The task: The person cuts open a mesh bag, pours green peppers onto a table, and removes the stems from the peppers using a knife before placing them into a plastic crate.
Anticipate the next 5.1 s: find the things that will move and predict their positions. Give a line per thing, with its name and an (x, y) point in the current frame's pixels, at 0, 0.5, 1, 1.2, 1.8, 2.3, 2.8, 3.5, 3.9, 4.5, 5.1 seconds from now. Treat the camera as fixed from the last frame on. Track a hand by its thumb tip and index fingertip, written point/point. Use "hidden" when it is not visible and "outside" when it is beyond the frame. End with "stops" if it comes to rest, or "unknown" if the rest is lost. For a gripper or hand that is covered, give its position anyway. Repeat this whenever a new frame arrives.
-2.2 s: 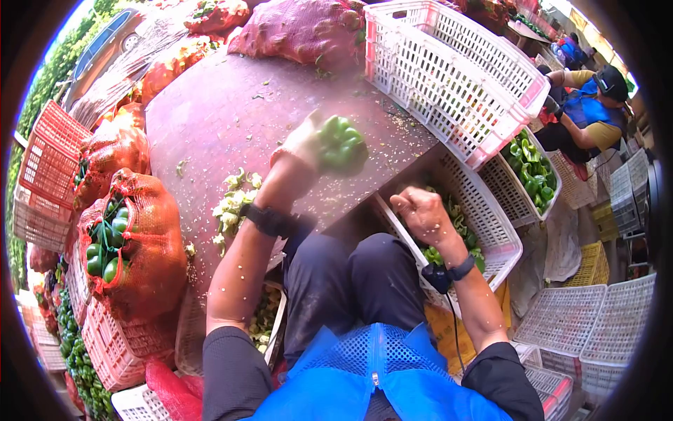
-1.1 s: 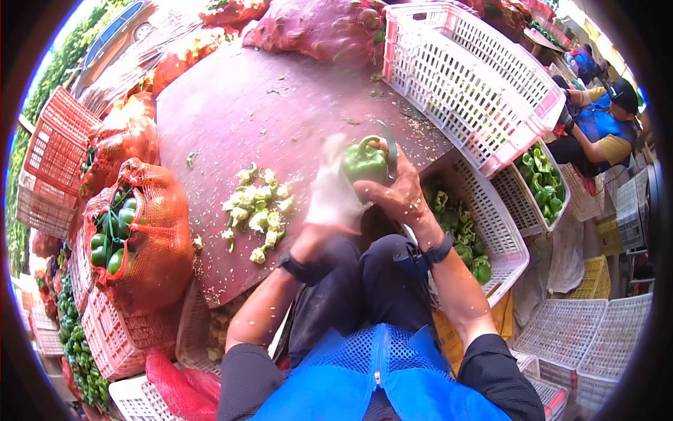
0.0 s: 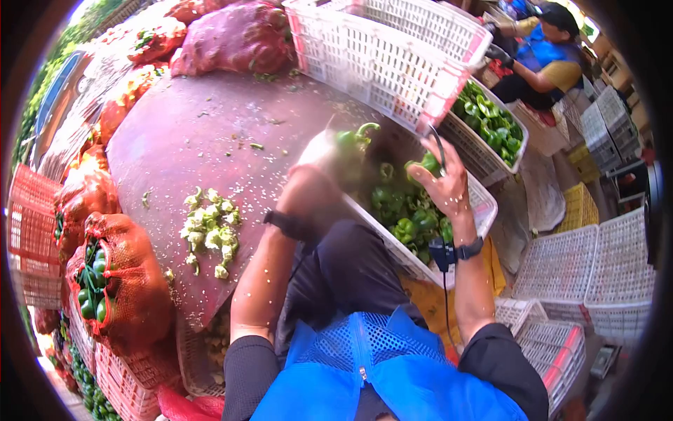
curved knife: (439, 149) (410, 152) (425, 133) (431, 125) (221, 201) hidden hidden (277, 34) (282, 27) (245, 56) (234, 120)
green bell pepper: (352, 145) (389, 155) (441, 144) (407, 145) hidden hidden hidden hidden hidden hidden hidden
pile of pepper stems: (210, 227) (210, 227) (210, 227) (210, 227) (208, 231) (212, 272) hidden hidden hidden hidden hidden
pink mesh bag of peppers: (233, 40) (233, 40) (233, 40) (233, 40) (233, 40) (233, 40) (233, 40) (233, 40) (209, 50) (187, 65) (177, 92)
left hand: (354, 143)/(357, 144) (389, 167)/(382, 154) (407, 177)/(394, 169) (387, 134)/(381, 130) (172, 203)/(178, 193) (197, 264)/(196, 250) (191, 265)/(194, 256) (209, 202)/(204, 191) (210, 207)/(212, 197) stops
right hand: (407, 170)/(427, 138) (396, 169)/(393, 148) (438, 150)/(443, 134) (404, 155)/(404, 129) (231, 231)/(224, 188) (227, 285)/(212, 255) (217, 195)/(224, 192) (260, 39)/(277, 39) (261, 30)/(271, 32) (225, 68)/(233, 67) (222, 140)/(231, 138)

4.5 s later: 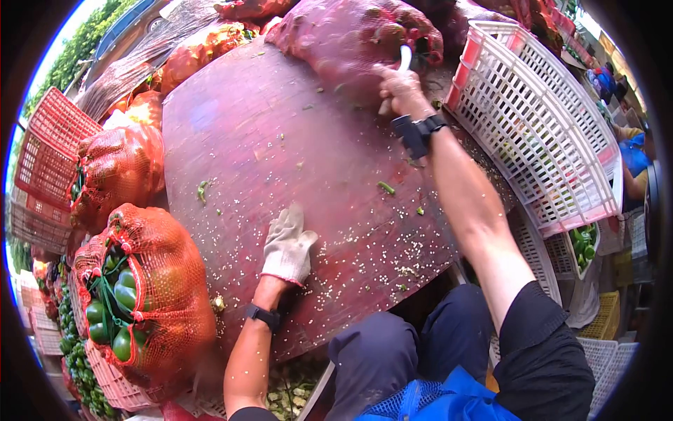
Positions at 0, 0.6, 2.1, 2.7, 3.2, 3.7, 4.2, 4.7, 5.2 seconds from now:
curved knife: (404, 63) (399, 159) (444, 137) (454, 145) (432, 192) (410, 217) (416, 228) (462, 237) hidden
pink mesh bag of peppers: (355, 40) (358, 87) (374, 101) (360, 100) (365, 110) (355, 113) (375, 108) (373, 114) (404, 124)
green tie string: hidden hidden hidden hidden hidden hidden (278, 273) (227, 304) (279, 303)
left hand: (302, 247)/(309, 239) (304, 246)/(312, 235) (444, 190)/(447, 183) (430, 218)/(433, 214) (397, 252)/(406, 247) (368, 265)/(375, 261) (272, 328)/(276, 330) (196, 367)/(204, 368) (228, 381)/(229, 369)
right hand: (372, 65)/(383, 69) (376, 183)/(382, 181) (460, 150)/(459, 149) (463, 168)/(459, 156) (450, 217)/(449, 215) (430, 234)/(428, 233) (430, 243)/(433, 243) (474, 252)/(474, 252) (529, 275)/(532, 269)

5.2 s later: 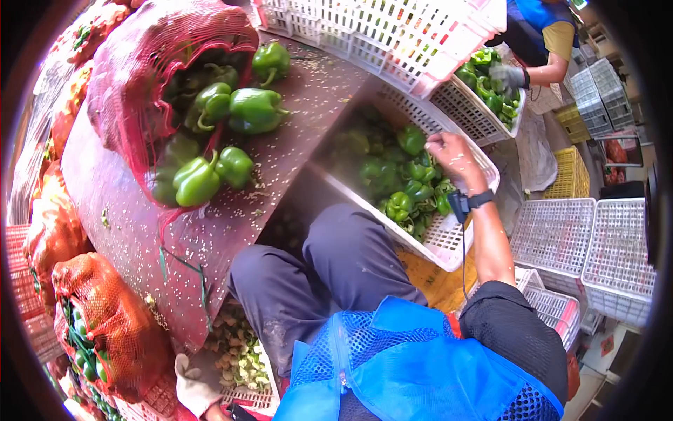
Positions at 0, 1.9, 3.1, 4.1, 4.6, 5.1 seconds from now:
curved knife: hidden (452, 234) hidden hidden (436, 146) (461, 147)
green bell pepper: (412, 140) (364, 157) (341, 148) (357, 150) (372, 153) (405, 151)
left hand: (178, 363)/(179, 353) (377, 160)/(395, 138) (306, 110)/(357, 120) (357, 157)/(355, 125) (378, 180)/(378, 135) (384, 129)/(380, 121)
right hand: (426, 146)/(430, 139) (425, 206)/(415, 220) (377, 218)/(383, 184) (392, 208)/(394, 128) (413, 195)/(392, 155) (451, 169)/(423, 142)

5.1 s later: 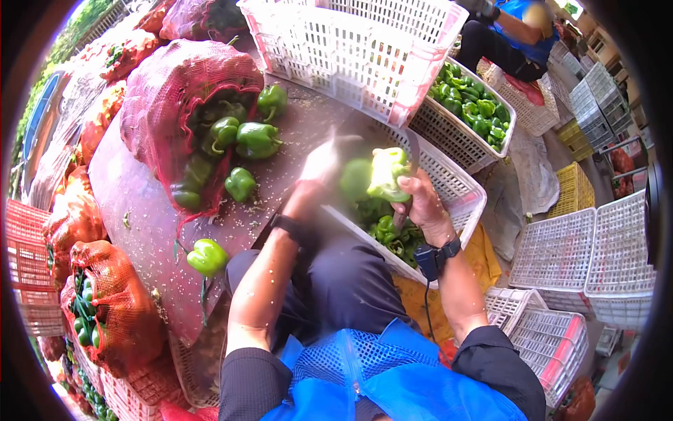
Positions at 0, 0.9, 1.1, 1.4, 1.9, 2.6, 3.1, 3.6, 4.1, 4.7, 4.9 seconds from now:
curved knife: (412, 158) (368, 144) (371, 142) (413, 129) (446, 93) (434, 68) (433, 78) (370, 96) (300, 125) (316, 147) (317, 153)
green bell pepper: (385, 175) (342, 153) (343, 149) (333, 148) (234, 185) (168, 254) (161, 255) (165, 253) hidden hidden hidden
green bell pepper: (257, 140) (257, 140) (257, 140) (257, 140) (257, 140) (257, 140) (257, 140) (257, 140) (272, 152) (280, 157) (290, 149)
left hand: (350, 150)/(350, 146) (332, 164)/(331, 163) (335, 181)/(333, 183) (346, 155)/(345, 150) (228, 160)/(234, 145) (148, 241)/(163, 239) (145, 244)/(159, 245) (148, 246)/(162, 241) (202, 195)/(192, 175) (295, 170)/(289, 145) (295, 155)/(290, 140)
right hand: (401, 176)/(381, 158) (351, 161)/(349, 142) (353, 157)/(356, 140) (376, 143)/(385, 128) (409, 111)/(425, 86) (398, 75)/(429, 51) (399, 86)/(425, 63) (266, 160)/(267, 120) (278, 153)/(285, 142) (316, 157)/(314, 168) (309, 170)/(313, 177)

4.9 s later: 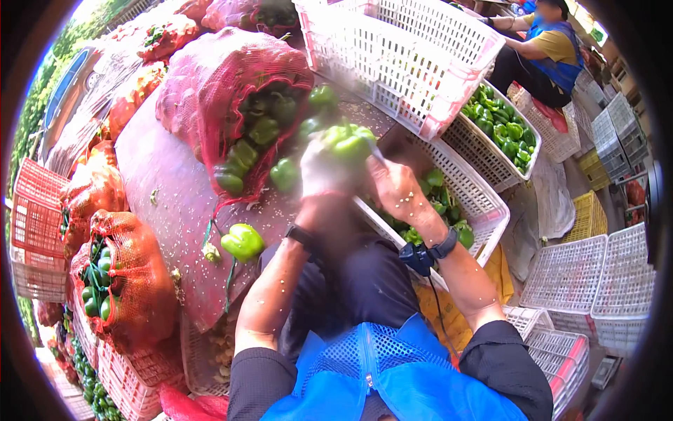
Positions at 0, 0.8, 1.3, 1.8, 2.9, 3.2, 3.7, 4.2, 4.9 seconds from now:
curved knife: (375, 153) (402, 142) (412, 161) (430, 175) (418, 160) (458, 161) (429, 165) hidden hidden
green bell pepper: (348, 146) (372, 159) (367, 181) (359, 180) (398, 168) (439, 171) (411, 182) (391, 185) (246, 217)
left hand: (353, 152)/(350, 137) (370, 168)/(361, 155) (362, 174)/(366, 174) (358, 168)/(362, 167) (401, 184)/(393, 173) (401, 185)/(398, 169) (406, 198)/(404, 175) (389, 167)/(390, 170) (236, 202)/(242, 186)
right hand: (368, 167)/(367, 175) (377, 177)/(379, 147) (386, 180)/(384, 168) (402, 192)/(394, 187) (399, 174)/(409, 164) (431, 172)/(431, 168) (410, 183)/(409, 175) (398, 187)/(400, 184) (401, 159)/(407, 154)

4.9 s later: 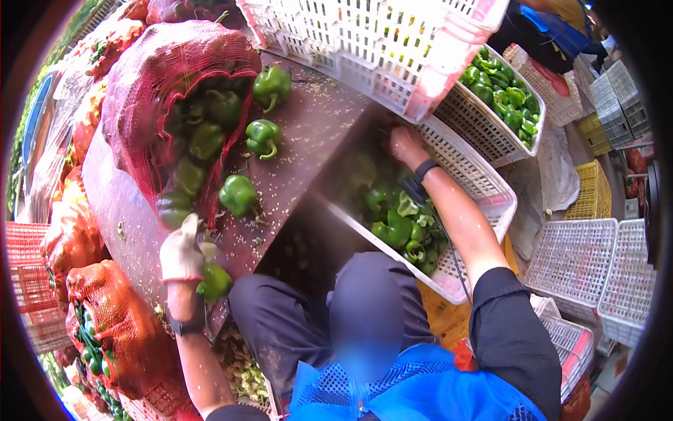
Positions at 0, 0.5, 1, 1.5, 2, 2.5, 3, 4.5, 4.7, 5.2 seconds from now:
curved knife: hidden hidden (421, 151) (377, 192) (348, 190) (343, 202) (378, 195) (365, 159) (380, 157) (392, 119)
green bell pepper: (238, 195) (238, 195) (234, 186) (229, 177) (295, 188) (307, 180) (323, 186) (356, 173) (356, 161) (359, 156)
left hand: (191, 237)/(192, 216) (165, 267)/(165, 247) (242, 194)/(251, 178) (222, 158)/(232, 147) (265, 166)/(281, 160) (245, 134)/(280, 148) (262, 145)/(303, 144) (356, 177)/(346, 164) (352, 170)/(342, 160) (338, 145)/(333, 128)
right hand: (384, 140)/(391, 132) (371, 138)/(377, 119) (402, 164)/(411, 154) (353, 219)/(353, 206) (320, 228)/(325, 176) (349, 227)/(352, 237) (349, 233)/(343, 163) (377, 198)/(365, 171) (372, 180)/(369, 156) (355, 174)/(348, 148)

